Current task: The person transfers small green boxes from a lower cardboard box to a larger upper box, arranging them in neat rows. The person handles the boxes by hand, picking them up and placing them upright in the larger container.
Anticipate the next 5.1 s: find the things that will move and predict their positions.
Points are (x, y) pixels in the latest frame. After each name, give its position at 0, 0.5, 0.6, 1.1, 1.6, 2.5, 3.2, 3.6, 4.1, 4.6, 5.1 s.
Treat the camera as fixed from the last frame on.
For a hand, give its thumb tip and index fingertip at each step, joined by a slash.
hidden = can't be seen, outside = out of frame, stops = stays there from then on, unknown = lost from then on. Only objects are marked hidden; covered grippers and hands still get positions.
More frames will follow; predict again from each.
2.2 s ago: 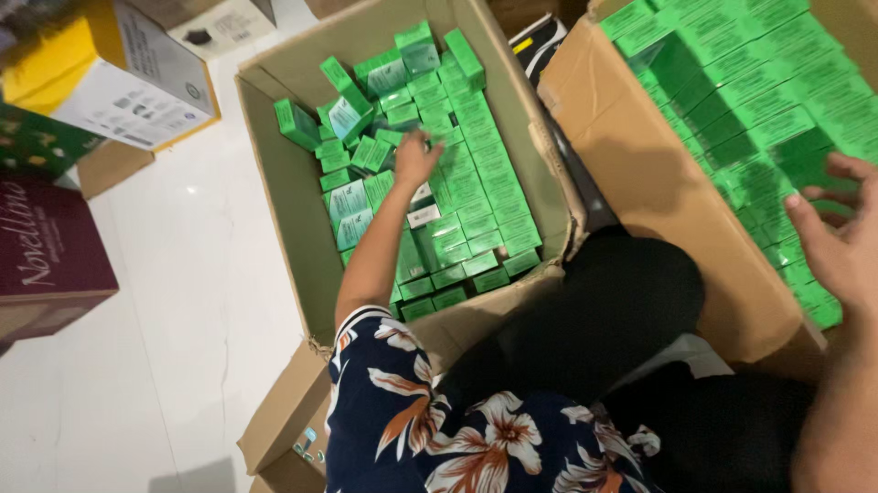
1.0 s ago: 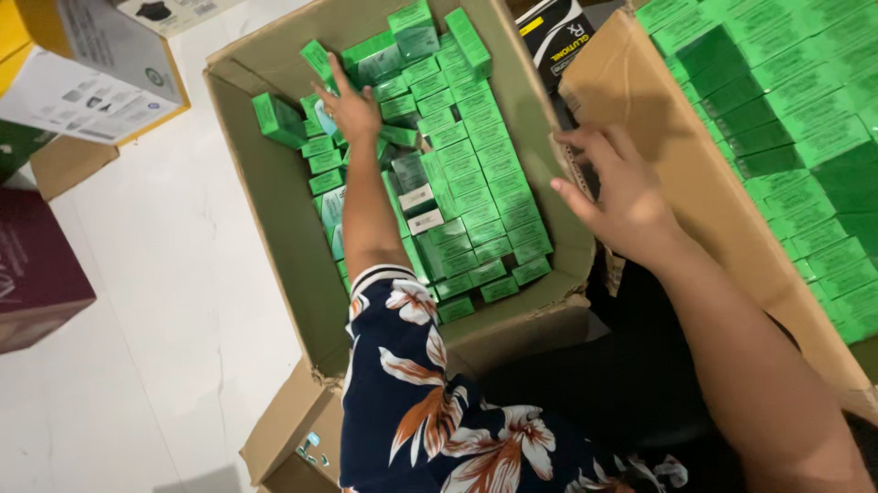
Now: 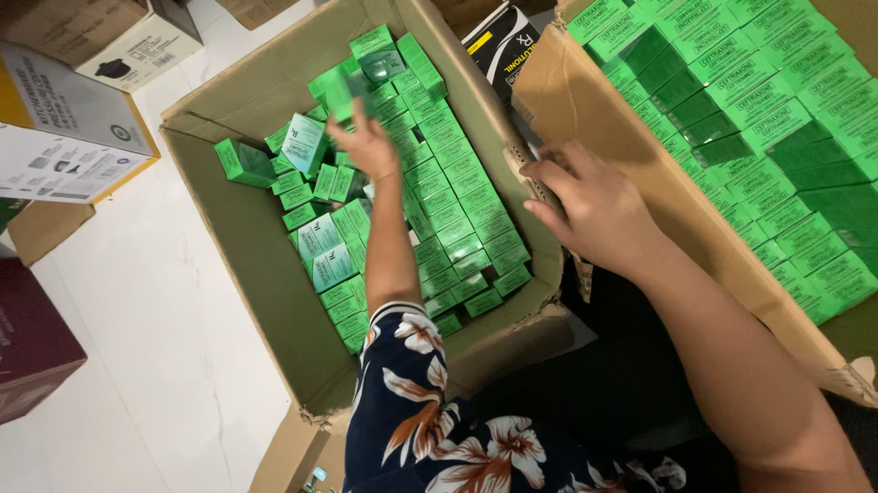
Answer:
small green medicine box: (343, 93) (376, 69) (377, 67) (368, 76) (668, 55) outside outside outside outside outside outside
small green medicine box: (421, 66) (421, 66) (414, 58) (412, 77) (719, 183) outside outside outside outside outside outside
left hand: (369, 122)/(354, 99) (442, 80)/(397, 72) (439, 80)/(399, 73) (400, 87)/(378, 82) (700, 143)/(688, 106) outside outside outside outside outside outside
right hand: (528, 208)/(529, 172) (537, 215)/(535, 179) (537, 215)/(536, 180) (541, 204)/(540, 167) (680, 233)/(814, 143) outside outside outside outside outside outside

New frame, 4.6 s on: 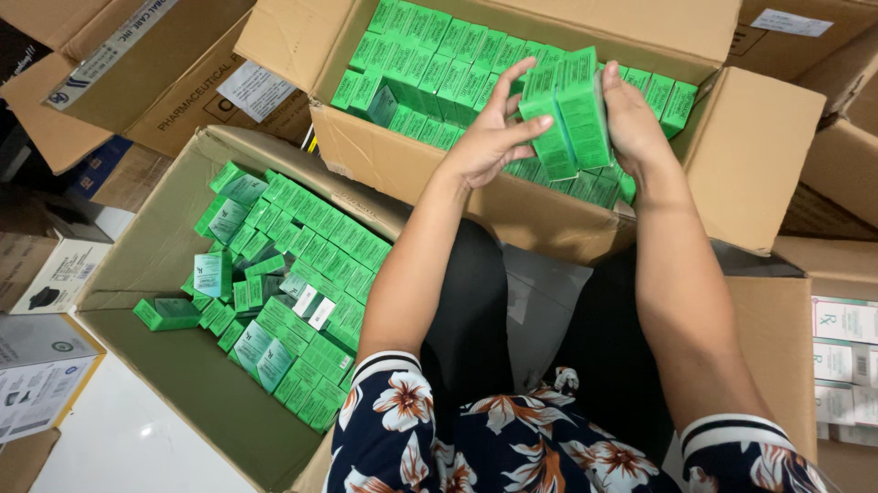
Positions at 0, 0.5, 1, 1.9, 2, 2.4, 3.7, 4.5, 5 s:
small green medicine box: (547, 126) (549, 117) (541, 112) (485, 93) stops
small green medicine box: (583, 110) (572, 106) (590, 73) (513, 105) stops
small green medicine box with white end: (306, 301) (306, 301) (306, 301) (306, 301) (306, 301) (306, 301) (251, 231) (615, 40) (588, 81)
small green medicine box with white end: (322, 314) (322, 314) (322, 314) (322, 314) (322, 314) (322, 314) (267, 246) (630, 74) (614, 105)
left hand: (548, 124)/(531, 61) (555, 150)/(544, 75) (508, 146)/(539, 90) (388, 139)/(355, 92) (297, 183)/(259, 160) (242, 282)/(217, 279) (265, 272)/(223, 228) (607, 134)/(565, 46) (565, 110)/(557, 90)
right hand: (614, 65)/(570, 81) (580, 87)/(570, 87) (573, 100)/(586, 74) (557, 126)/(565, 98) (552, 131)/(559, 102) (509, 160)/(506, 136) (336, 221)/(320, 190) (662, 66)/(656, 40) (628, 91)/(626, 49)

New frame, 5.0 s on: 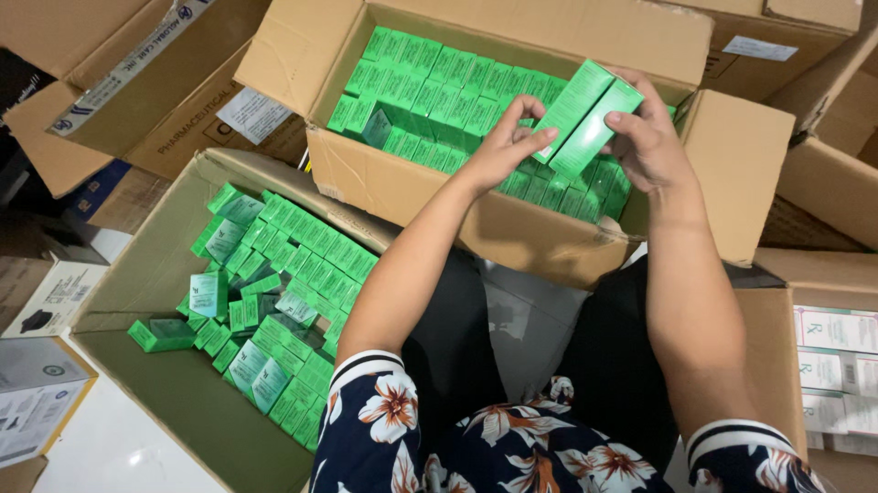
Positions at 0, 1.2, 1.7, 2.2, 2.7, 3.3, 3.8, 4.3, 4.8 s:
small green medicine box with white end: (572, 107) (562, 115) (557, 117) (562, 128) (562, 156) (515, 131) (510, 128) hidden hidden
small green medicine box with white end: (598, 129) (600, 128) (594, 131) (605, 115) (569, 124) (541, 143) (536, 134) hidden hidden
left hand: (551, 134)/(543, 115) (522, 118)/(550, 112) (524, 116)/(551, 109) (551, 137)/(548, 102) (537, 200)/(517, 121) (523, 130)/(489, 97) (523, 134)/(491, 103) (376, 159)/(358, 143) (243, 281)/(233, 283)
right hand: (609, 116)/(606, 77) (619, 105)/(606, 69) (611, 109)/(604, 68) (618, 97)/(600, 77) (562, 183)/(564, 114) (558, 147)/(530, 133) (532, 172)/(531, 130) (507, 165)/(520, 118) (446, 188)/(453, 164)

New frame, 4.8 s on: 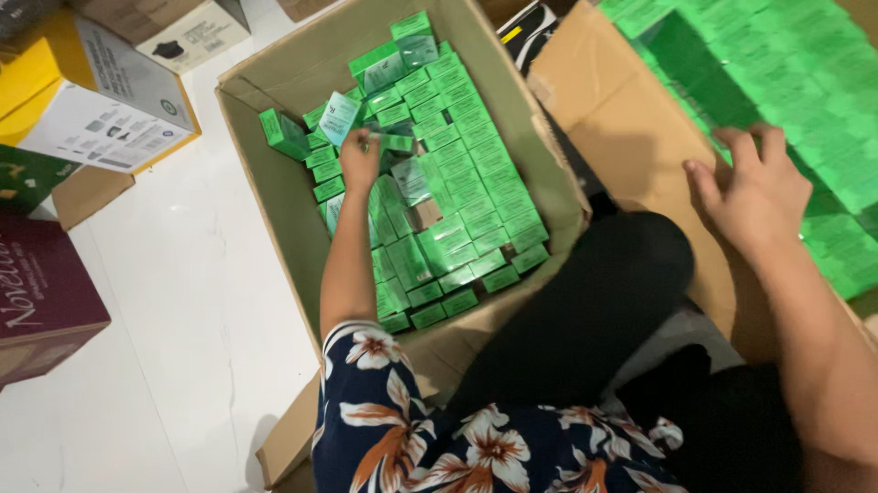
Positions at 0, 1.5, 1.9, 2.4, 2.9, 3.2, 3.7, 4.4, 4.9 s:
small green medicine box: (414, 40) (424, 9) (490, 2) outside outside outside outside outside outside
small green medicine box: (377, 68) hidden hidden hidden (873, 152) (845, 145) outside outside outside
left hand: (377, 135)/(366, 132) (431, 42)/(407, 19) (478, 46)/outside (844, 171)/outside outside (836, 11)/(851, 58) (840, 28)/(831, 46) (854, 85)/(851, 114) (852, 95)/(860, 112)
right hand: (691, 169)/(723, 146) (472, 119)/(467, 102) (544, 31)/outside (875, 163)/outside outside outside outside outside outside

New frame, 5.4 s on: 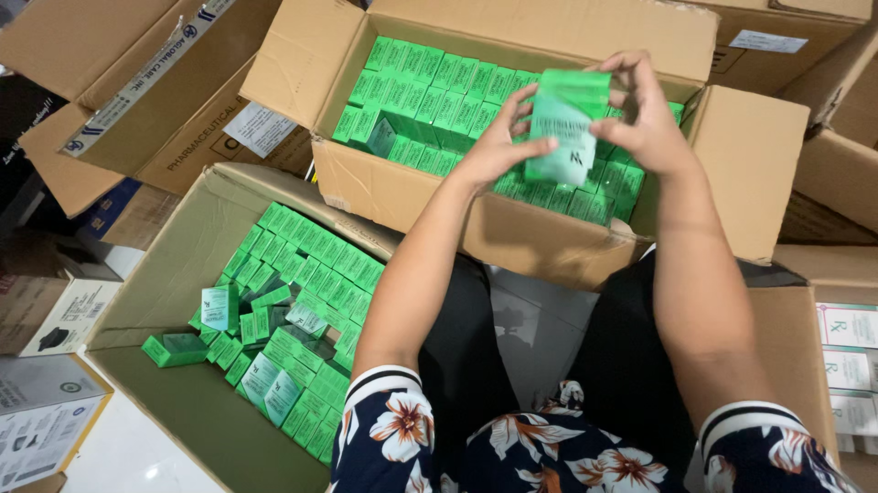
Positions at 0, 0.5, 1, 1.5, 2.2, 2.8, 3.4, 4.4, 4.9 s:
small green medicine box: (576, 88) (609, 161) (585, 154) (585, 150) hidden hidden hidden hidden hidden
small green medicine box: (561, 137) (576, 167) (558, 144) (558, 145) hidden hidden hidden hidden hidden
small green medicine box: (218, 307) (218, 307) (218, 307) (218, 307) (218, 307) (218, 307) (223, 298) (249, 268) (237, 264)
small green medicine box: (174, 349) (174, 349) (174, 349) (174, 349) (174, 349) (174, 349) (174, 349) (165, 329) (168, 314)
left hand: (554, 143)/(535, 91) (578, 196)/(567, 119) (556, 132)/(527, 89) (551, 130)/(521, 87) (345, 207)/(326, 190) (273, 345)/(254, 341) (249, 312)/(197, 318) (210, 325)/(179, 328) (157, 336)/(140, 318)
right hand: (589, 127)/(606, 71) (615, 196)/(597, 139) (596, 157)/(572, 154) (610, 186)/(607, 132) (589, 183)/(599, 142) (328, 248)/(308, 216) (296, 306)/(267, 294) (262, 283)/(259, 238) (257, 276)/(242, 234)

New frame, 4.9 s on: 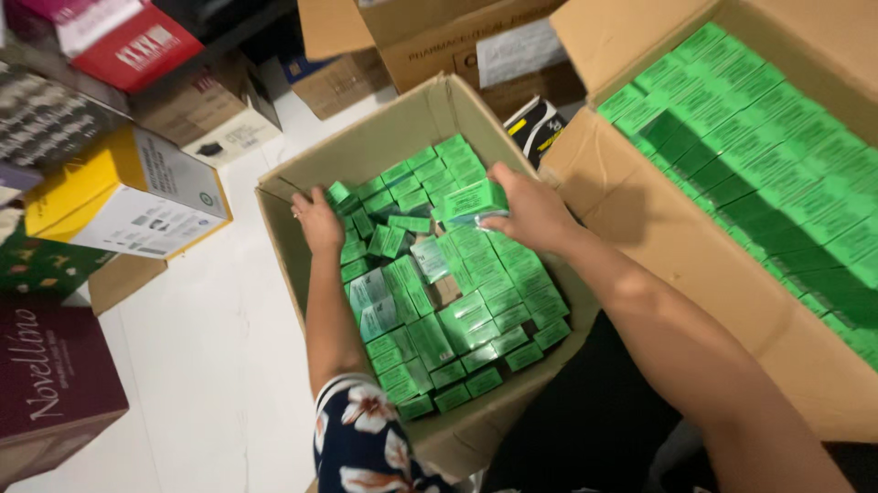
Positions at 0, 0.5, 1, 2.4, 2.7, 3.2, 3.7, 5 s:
small green medicine box: (475, 205) (816, 220) outside outside outside outside outside outside
small green medicine box: (340, 200) (667, 239) outside (844, 254) (869, 269) (863, 306) outside outside
left hand: (326, 215)/(322, 192) (613, 214)/(652, 182) outside (863, 200)/(834, 184) outside/(876, 195) outside outside outside
right hand: (482, 225)/(492, 178) (775, 227)/(833, 187) outside outside outside (877, 344)/outside outside outside

